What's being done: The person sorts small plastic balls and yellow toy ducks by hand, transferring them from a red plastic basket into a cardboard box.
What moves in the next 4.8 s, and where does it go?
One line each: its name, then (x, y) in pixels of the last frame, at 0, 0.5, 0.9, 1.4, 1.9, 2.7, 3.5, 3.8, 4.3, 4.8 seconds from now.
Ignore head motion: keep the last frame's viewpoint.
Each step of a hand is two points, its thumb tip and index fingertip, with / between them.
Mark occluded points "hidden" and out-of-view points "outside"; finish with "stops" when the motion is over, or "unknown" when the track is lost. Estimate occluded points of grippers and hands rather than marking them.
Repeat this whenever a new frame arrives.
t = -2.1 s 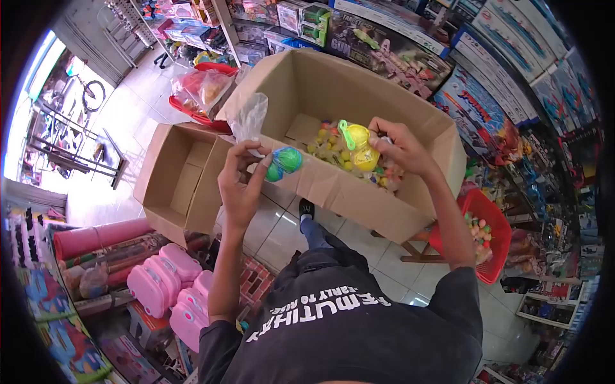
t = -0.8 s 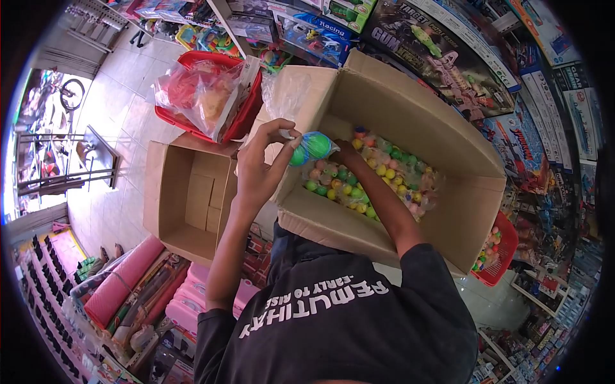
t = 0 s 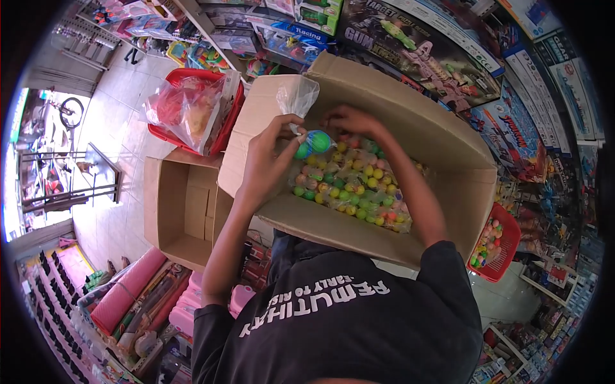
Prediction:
bag of green balls with blue trim: (313, 144) (335, 143) (337, 145) (320, 145) hidden hidden hidden hidden hidden hidden
left hand: (301, 139)/(299, 122) (334, 138)/(340, 124) (336, 129)/(341, 119) (316, 145)/(321, 141) (315, 157)/(315, 153) (317, 156)/(322, 149) (314, 252)/(316, 251) (316, 237)/(314, 235) (365, 253)/(361, 250) (471, 281)/(469, 280)
right hand: (328, 126)/(322, 124) (342, 149)/(337, 136) (338, 141)/(335, 134) (322, 141)/(322, 137) (325, 150)/(320, 147) (353, 155)/(345, 147) (345, 265)/(341, 259) (366, 261)/(365, 260) (391, 287)/(388, 286) (442, 290)/(439, 285)

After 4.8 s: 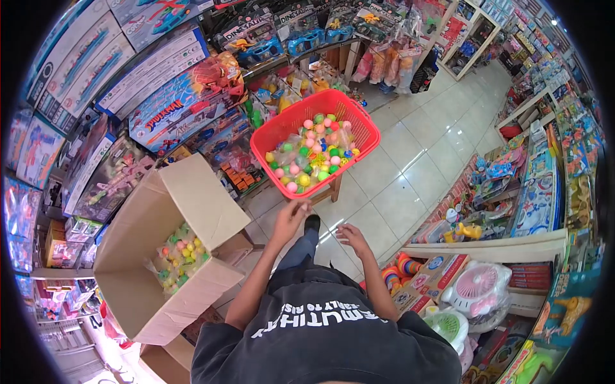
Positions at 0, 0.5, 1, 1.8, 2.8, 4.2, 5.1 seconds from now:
bag of light green balls with blue piece: hidden hidden (287, 148) (297, 130) (314, 146) (290, 170) (298, 164)
left hand: (306, 206)/(311, 205) (279, 138)/(279, 132) (283, 149)/(283, 145) (286, 131)/(286, 128) (322, 146)/(303, 145) (297, 169)/(282, 168) (301, 164)/(284, 160)
right hand: (341, 229)/(338, 228) (317, 138)/(313, 139) (295, 152)/(287, 143) (298, 119)/(298, 123) (320, 130)/(311, 135) (306, 152)/(298, 146) (317, 122)/(315, 120)

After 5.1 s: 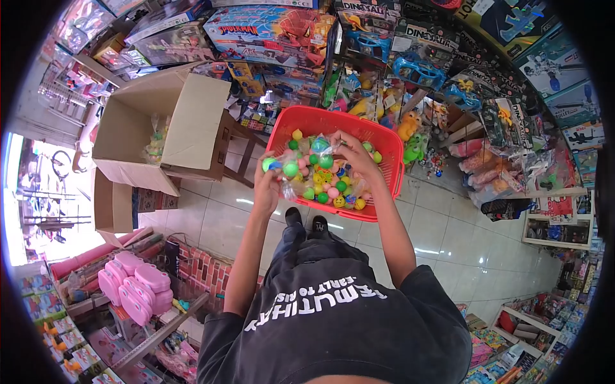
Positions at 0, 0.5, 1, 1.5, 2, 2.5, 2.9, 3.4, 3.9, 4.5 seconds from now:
bag of light green balls with blue piece: (279, 167) (276, 192) (213, 208) (141, 233) (115, 225) (92, 164) (86, 137) (88, 119) (93, 116) (96, 112)
bag of green balls with blue trim: (322, 152) (286, 177) (212, 197) (136, 223) (107, 217) (89, 153) (88, 127) (138, 118) hidden hidden
left hand: (278, 169)/(273, 153) (272, 194)/(273, 177) (206, 207)/(210, 194) (132, 230)/(140, 216) (110, 222)/(114, 210) (90, 160)/(94, 154) (87, 133)/(89, 128) (88, 116)/(91, 111) (94, 114)/(97, 109) (97, 108)/(100, 104)
right hand: (333, 151)/(334, 148) (297, 179)/(292, 170) (227, 206)/(221, 197) (140, 222)/(139, 214) (114, 217)/(108, 215) (95, 156)/(91, 149) (91, 127)/(91, 121) (140, 117)/(141, 111) (161, 126)/(162, 123) (156, 130)/(155, 124)

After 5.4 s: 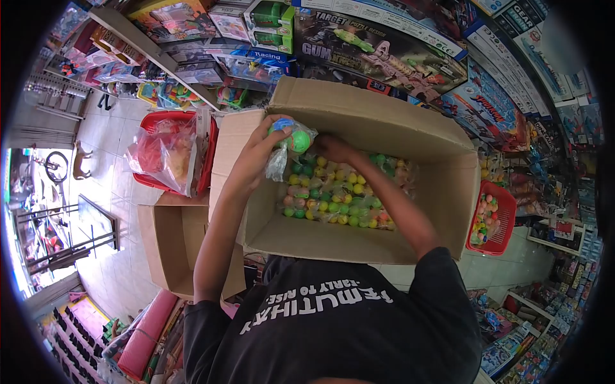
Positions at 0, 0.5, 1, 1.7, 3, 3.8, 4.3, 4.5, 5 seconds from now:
bag of light green balls with blue piece: (292, 137) (308, 144) (310, 155) hidden hidden hidden hidden hidden hidden
left hand: (287, 128)/(290, 122) (295, 122)/(309, 128) (309, 150)/(305, 149) (299, 178)/(304, 163) (305, 164)/(300, 138) (304, 166)/(303, 151) (299, 197)/(300, 168) (273, 271)/(279, 251) (289, 256)/(290, 251)
right hand: (315, 154)/(307, 146) (324, 153)/(315, 136) (326, 157)/(324, 146) (327, 153)/(330, 145) (320, 179)/(316, 166) (327, 175)/(327, 164) (354, 206)/(353, 191) (359, 260)/(359, 245) (335, 277)/(336, 273)

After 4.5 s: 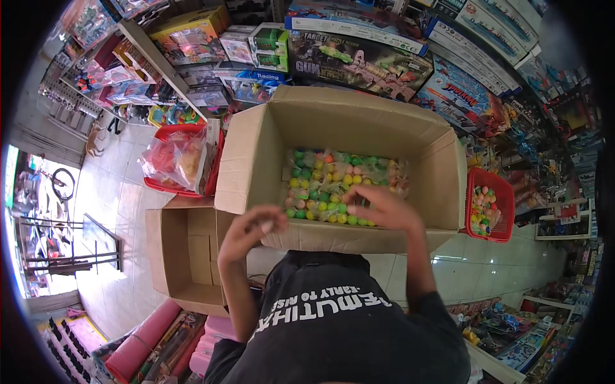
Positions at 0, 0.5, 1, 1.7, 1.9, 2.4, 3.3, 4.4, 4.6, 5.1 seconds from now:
bag of yellow balls with yellow ring: hidden hidden hidden hidden hidden hidden hidden (484, 214) (492, 205) (489, 187)
left hand: (271, 227)/(277, 210) (292, 259)/(293, 255) (305, 263)/(303, 263) (386, 260)/(384, 258) (398, 262)/(395, 261) (478, 238)/(478, 236) (465, 228)/(466, 220) (483, 208)/(483, 201) (493, 210)/(492, 200) (489, 186)/(484, 183)
right hand: (352, 214)/(351, 204) (338, 272)/(339, 270) (382, 280)/(381, 279) (418, 288)/(415, 288) (420, 295)/(415, 295) (457, 268)/(452, 268) (478, 227)/(476, 222) (490, 212)/(486, 212) (497, 202)/(494, 203) (472, 207)/(470, 203)

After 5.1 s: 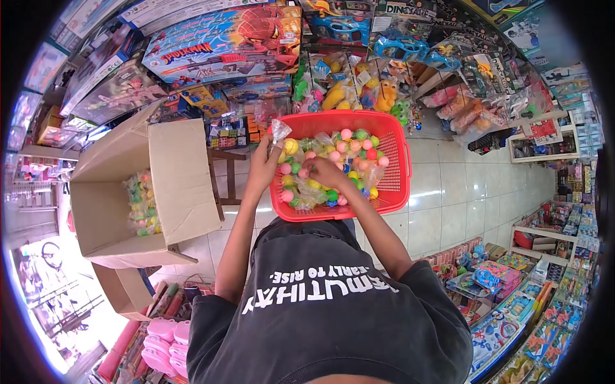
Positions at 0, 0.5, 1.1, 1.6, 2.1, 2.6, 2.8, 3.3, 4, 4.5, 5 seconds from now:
bag of yellow balls with yellow ring: (287, 145) (284, 157) (285, 187) (277, 246) (174, 301) (133, 315) (114, 308) (75, 261) (65, 221) (63, 219) (65, 215)
bag of yellow balls with green trim: hidden hidden (326, 179) (296, 232) (184, 292) (135, 309) (121, 300) (90, 227) (122, 191) (127, 188) hidden
left hand: (282, 144)/(279, 142) (281, 159)/(279, 160) (278, 186)/(275, 186) (273, 241)/(269, 243) (170, 296)/(170, 295) (131, 313)/(130, 312) (112, 308)/(112, 307) (73, 262)/(72, 261) (63, 221)/(64, 221) (62, 219)/(62, 217) (64, 217)/(64, 214)
right hand: (307, 172)/(305, 167) (313, 191)/(301, 183) (335, 181)/(335, 173) (312, 223)/(308, 220) (199, 300)/(194, 282) (142, 314)/(136, 304) (125, 302)/(122, 293) (89, 222)/(90, 220) (123, 196)/(122, 189) (130, 196)/(128, 192) (89, 196)/(87, 192)

